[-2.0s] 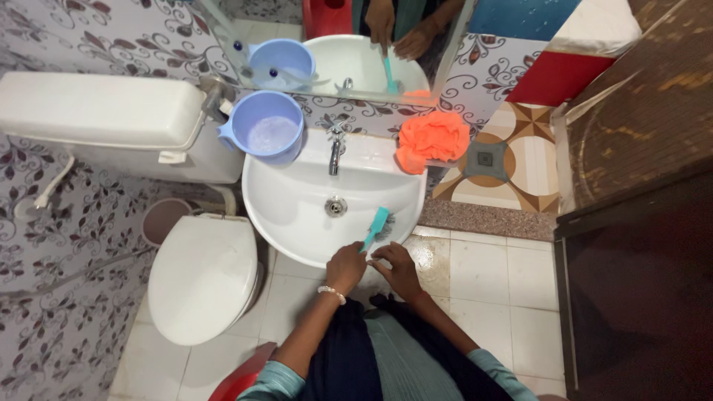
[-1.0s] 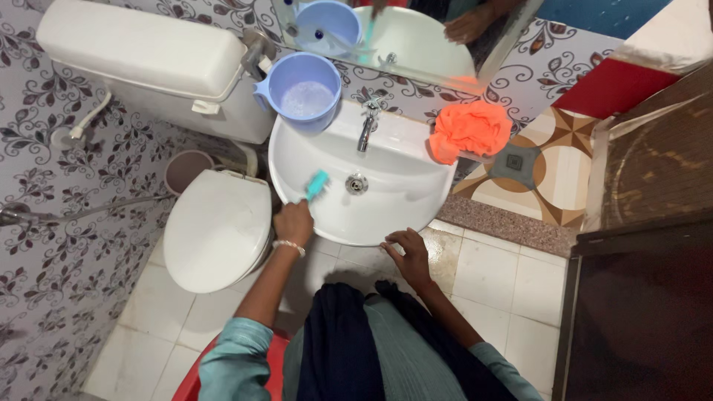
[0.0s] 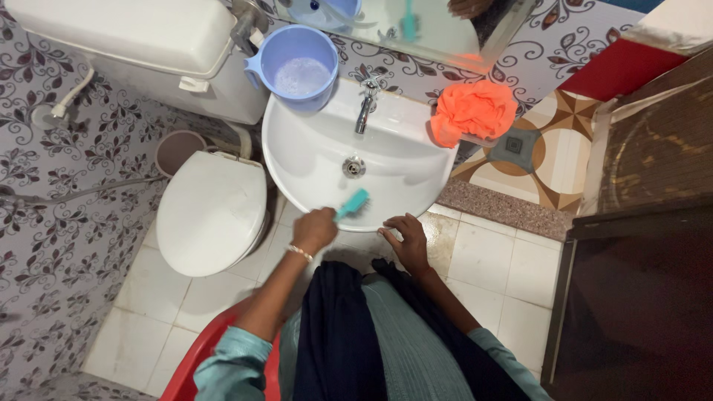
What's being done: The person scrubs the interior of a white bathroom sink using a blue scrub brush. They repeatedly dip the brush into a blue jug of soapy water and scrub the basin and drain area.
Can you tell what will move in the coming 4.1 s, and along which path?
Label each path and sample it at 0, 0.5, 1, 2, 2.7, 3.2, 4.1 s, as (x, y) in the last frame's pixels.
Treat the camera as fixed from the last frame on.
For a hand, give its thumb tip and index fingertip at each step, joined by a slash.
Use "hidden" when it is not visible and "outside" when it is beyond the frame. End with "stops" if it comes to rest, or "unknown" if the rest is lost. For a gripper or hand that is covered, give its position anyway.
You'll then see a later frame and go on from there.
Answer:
turquoise scrub brush: (351, 205) (306, 178) (325, 183) (327, 158) (315, 143) (372, 182) (339, 172)
left hand: (330, 221)/(332, 216) (287, 201)/(289, 198) (309, 202)/(309, 200) (320, 183)/(319, 177) (308, 179)/(306, 171) (358, 209)/(358, 200) (321, 189)/(321, 184)
right hand: (381, 231)/(387, 224) (381, 232)/(387, 226) (381, 230)/(387, 225) (380, 229)/(386, 224) (378, 230)/(384, 225) (377, 231)/(384, 229) (377, 199)/(372, 214)

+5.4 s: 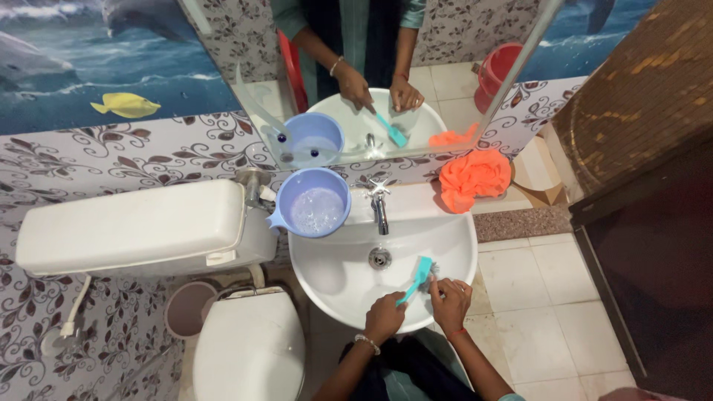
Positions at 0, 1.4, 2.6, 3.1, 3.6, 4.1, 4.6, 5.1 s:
turquoise scrub brush: (420, 275) (402, 290) (409, 297) (369, 290) (333, 268) (360, 286) (406, 297) (386, 290)
left hand: (400, 307)/(398, 298) (385, 315)/(387, 307) (389, 329)/(389, 319) (351, 312)/(352, 304) (321, 298)/(319, 287) (344, 312)/(344, 299) (379, 325)/(381, 316) (365, 311)/(370, 300)

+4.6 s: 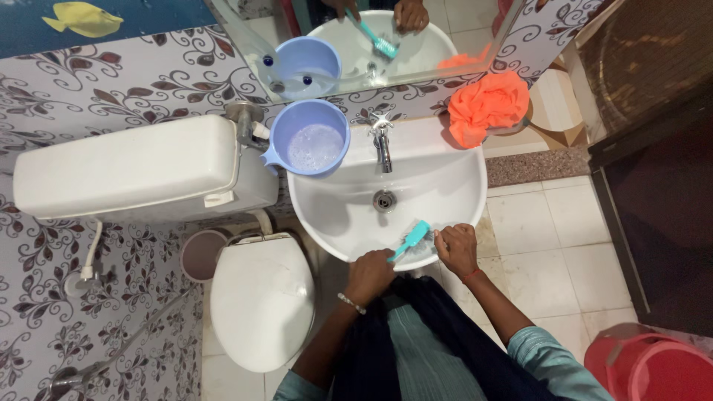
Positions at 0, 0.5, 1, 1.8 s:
turquoise scrub brush: (412, 237) (392, 231) (351, 211) (379, 215)
left hand: (384, 264)/(387, 256) (370, 251)/(375, 241) (337, 239)/(337, 234) (366, 240)/(366, 236)

